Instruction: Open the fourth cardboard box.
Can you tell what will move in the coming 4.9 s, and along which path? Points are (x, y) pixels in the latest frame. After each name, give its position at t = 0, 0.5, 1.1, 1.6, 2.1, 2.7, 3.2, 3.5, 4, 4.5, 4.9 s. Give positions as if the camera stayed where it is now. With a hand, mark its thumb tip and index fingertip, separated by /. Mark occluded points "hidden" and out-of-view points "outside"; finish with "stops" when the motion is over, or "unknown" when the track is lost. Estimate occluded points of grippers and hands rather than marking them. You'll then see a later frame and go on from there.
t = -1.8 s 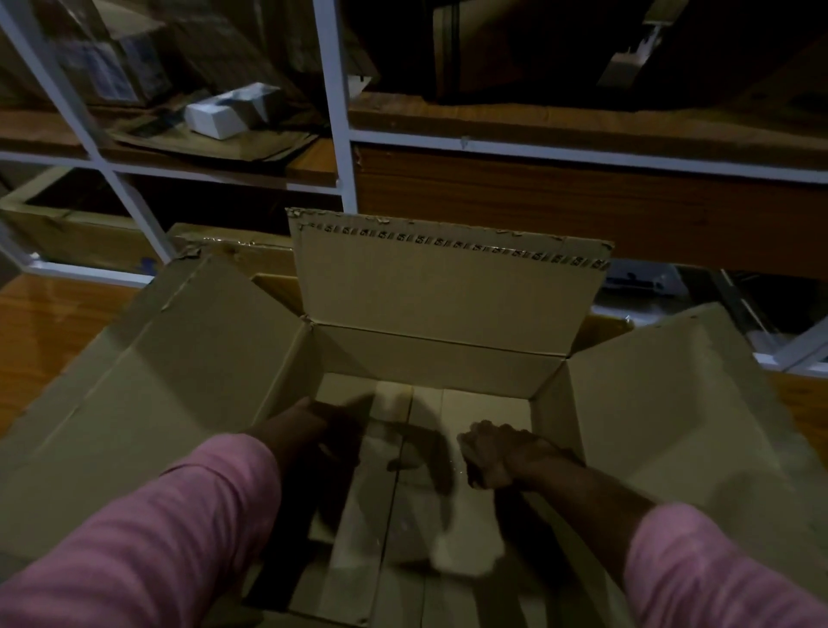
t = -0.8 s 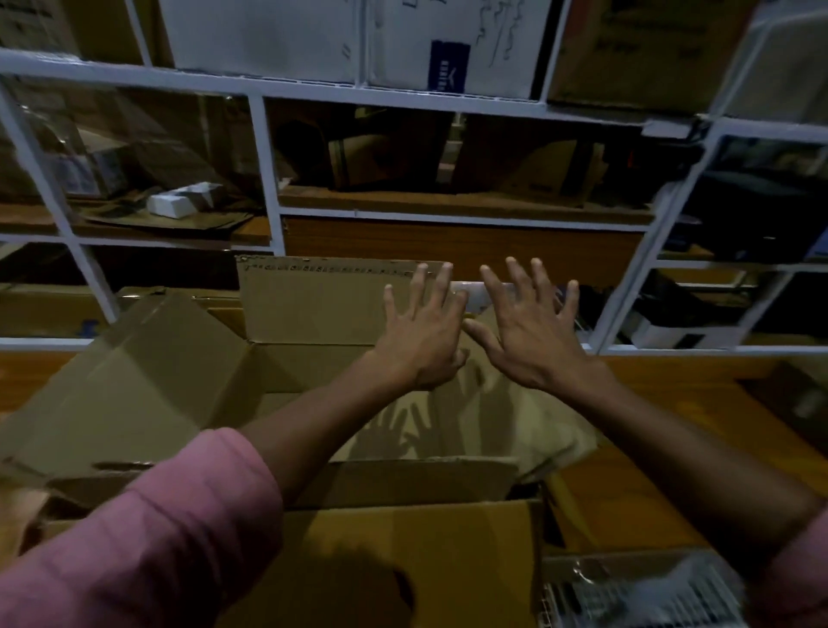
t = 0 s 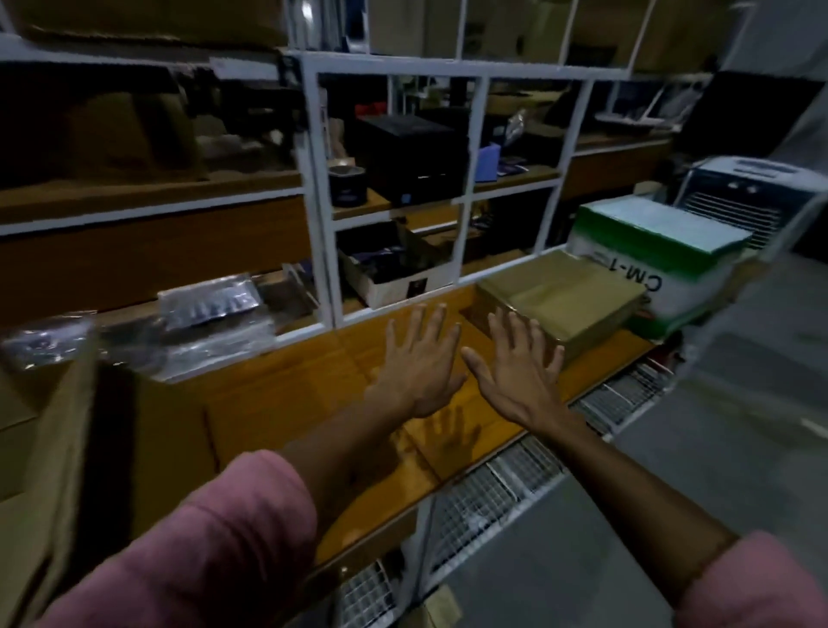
brown cardboard box with hazard label: (559, 302) (559, 302) (545, 318) (533, 331) (436, 349) (435, 352) (433, 355) (433, 340) (440, 342) (446, 344) (442, 356)
left hand: (466, 368)/(455, 321) (535, 357)/(527, 327) (525, 315)/(517, 312) (518, 335)/(499, 314) (431, 372)/(408, 369) (424, 348)/(399, 345) (420, 316)/(394, 311) (426, 318)/(391, 301) (436, 381)/(408, 363) (449, 296)/(416, 285) (440, 276)/(397, 268)
right hand: (468, 347)/(492, 315) (545, 341)/(559, 328) (523, 333)/(526, 339) (538, 332)/(537, 321) (448, 378)/(441, 368) (480, 334)/(482, 319) (479, 304)/(484, 293) (491, 310)/(498, 287) (526, 364)/(540, 346) (548, 282)/(554, 275) (514, 262)/(524, 263)

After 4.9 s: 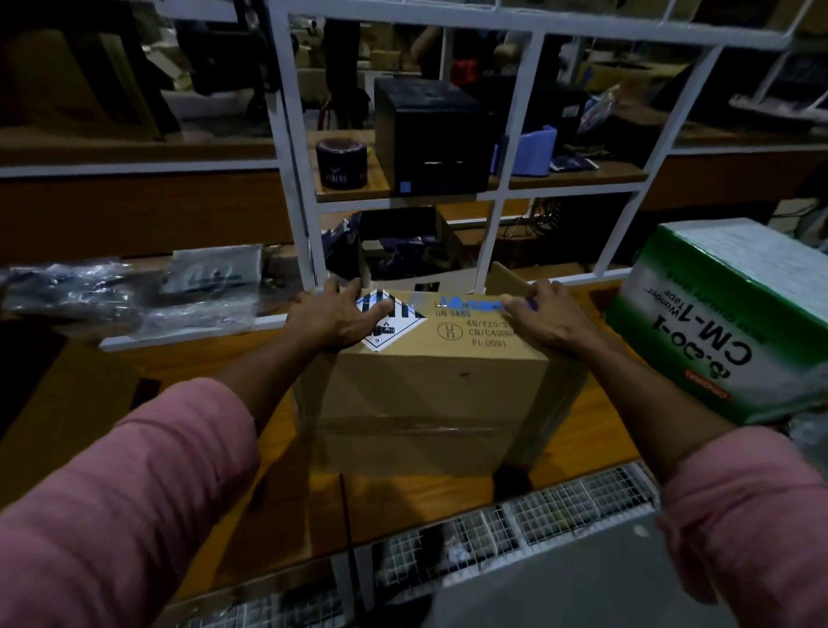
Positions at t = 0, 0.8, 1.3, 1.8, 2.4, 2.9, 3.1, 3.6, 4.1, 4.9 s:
brown cardboard box with hazard label: (437, 375) (385, 407) (351, 407) (339, 399) (341, 395) (348, 399) (363, 396) (363, 422) (354, 424) (342, 462)
left hand: (390, 300)/(355, 275) (324, 422)/(283, 408) (298, 460)/(268, 450) (336, 422)/(321, 404) (348, 412)/(326, 385) (339, 360)/(332, 365) (383, 434)/(375, 440) (371, 475)/(359, 466) (251, 448)/(227, 415) (246, 489)/(243, 473)
right hand: (504, 296)/(527, 297) (452, 420)/(468, 379) (415, 443)/(424, 411) (368, 439)/(371, 407) (461, 390)/(464, 402) (372, 328)/(383, 351) (391, 426)/(394, 432) (400, 476)/(385, 464) (402, 487)/(387, 464) (349, 469)/(358, 494)

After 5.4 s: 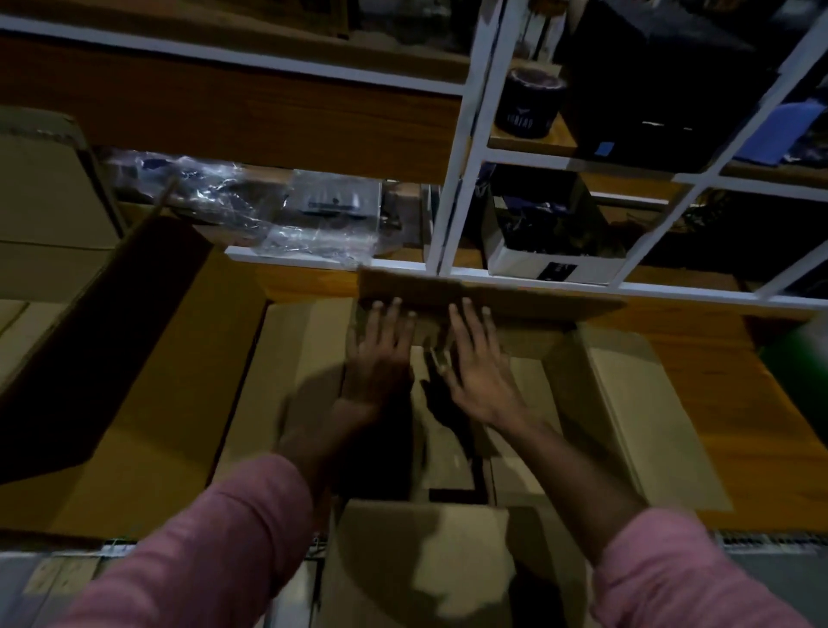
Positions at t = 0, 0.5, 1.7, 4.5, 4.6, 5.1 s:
brown cardboard box with hazard label: (466, 421) (453, 403) (491, 501) outside outside outside
left hand: (399, 376)/(402, 327) (398, 347)/(401, 301) (431, 591)/(382, 489) outside outside outside
right hand: (442, 364)/(458, 305) (452, 334)/(451, 305) (557, 587)/(592, 515) outside outside outside

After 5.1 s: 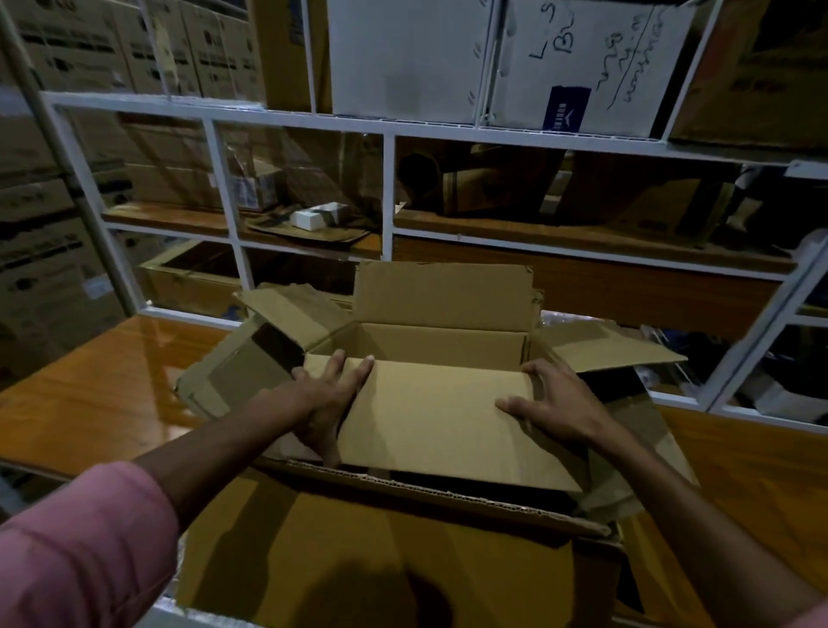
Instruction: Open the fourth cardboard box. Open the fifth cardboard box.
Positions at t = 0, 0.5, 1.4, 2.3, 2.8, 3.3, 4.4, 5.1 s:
brown cardboard box with hazard label: (437, 375) (429, 401) (402, 401) stops
left hand: (344, 473)/(371, 349) (328, 437)/(337, 426) (528, 404)/(513, 330) outside outside outside outside outside
right hand: (498, 397)/(519, 369) (475, 455)/(493, 472) (551, 390)/(588, 331) outside outside outside outside outside

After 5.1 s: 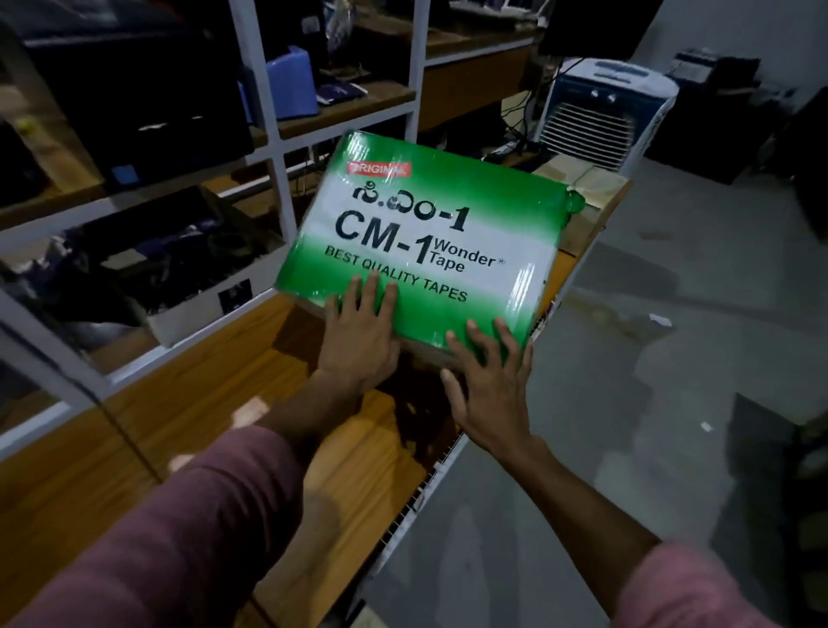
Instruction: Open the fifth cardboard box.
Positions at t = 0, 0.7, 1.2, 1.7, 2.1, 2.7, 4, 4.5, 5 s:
green and white CM-1 tape box: (424, 249) (419, 340) (313, 415) outside outside outside outside outside outside
left hand: (398, 337)/(388, 286) (363, 326)/(345, 317) (198, 457)/(186, 435) outside outside unknown
right hand: (447, 373)/(453, 337) (517, 305)/(520, 306) (401, 358)/(406, 321) (174, 585)/(196, 468) outside/(114, 525) outside (264, 486)/(264, 471) outside outside

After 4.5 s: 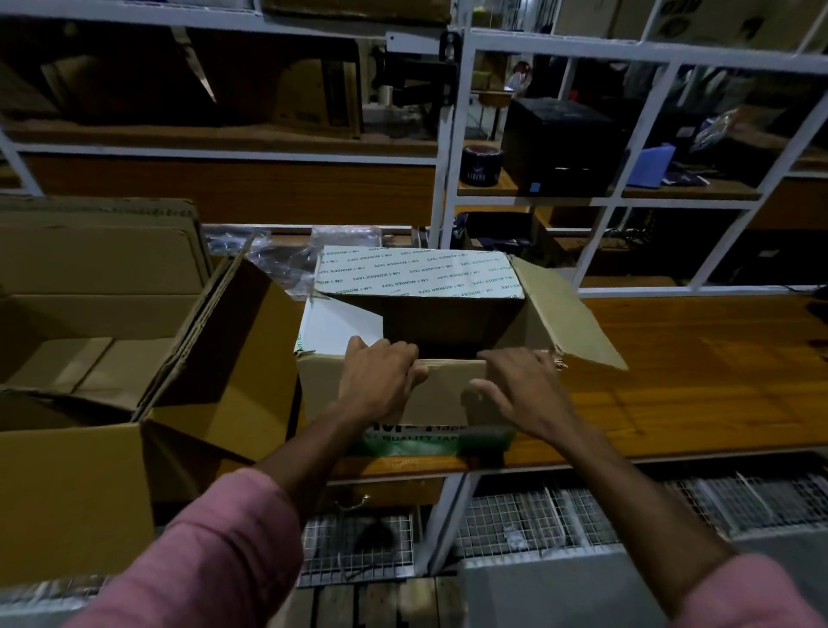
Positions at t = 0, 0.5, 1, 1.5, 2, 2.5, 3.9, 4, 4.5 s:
green and white CM-1 tape box: (424, 352) (442, 364) (433, 342) (433, 355) (428, 347) (433, 359) (457, 354) stops
left hand: (427, 360)/(407, 368) (425, 343)/(415, 360) (405, 283)/(403, 238) (376, 272)/(387, 259) (425, 334)/(411, 342) (386, 300)/(376, 306) (351, 312)/(355, 304) (370, 330)/(360, 315) (396, 408)/(339, 347)
right hand: (478, 379)/(481, 359) (478, 350)/(485, 372) (429, 283)/(437, 241) (435, 278)/(434, 265) (438, 279)/(433, 280) (437, 392)/(426, 377) (485, 384)/(478, 370) (484, 387)/(493, 367) (524, 430)/(589, 370)

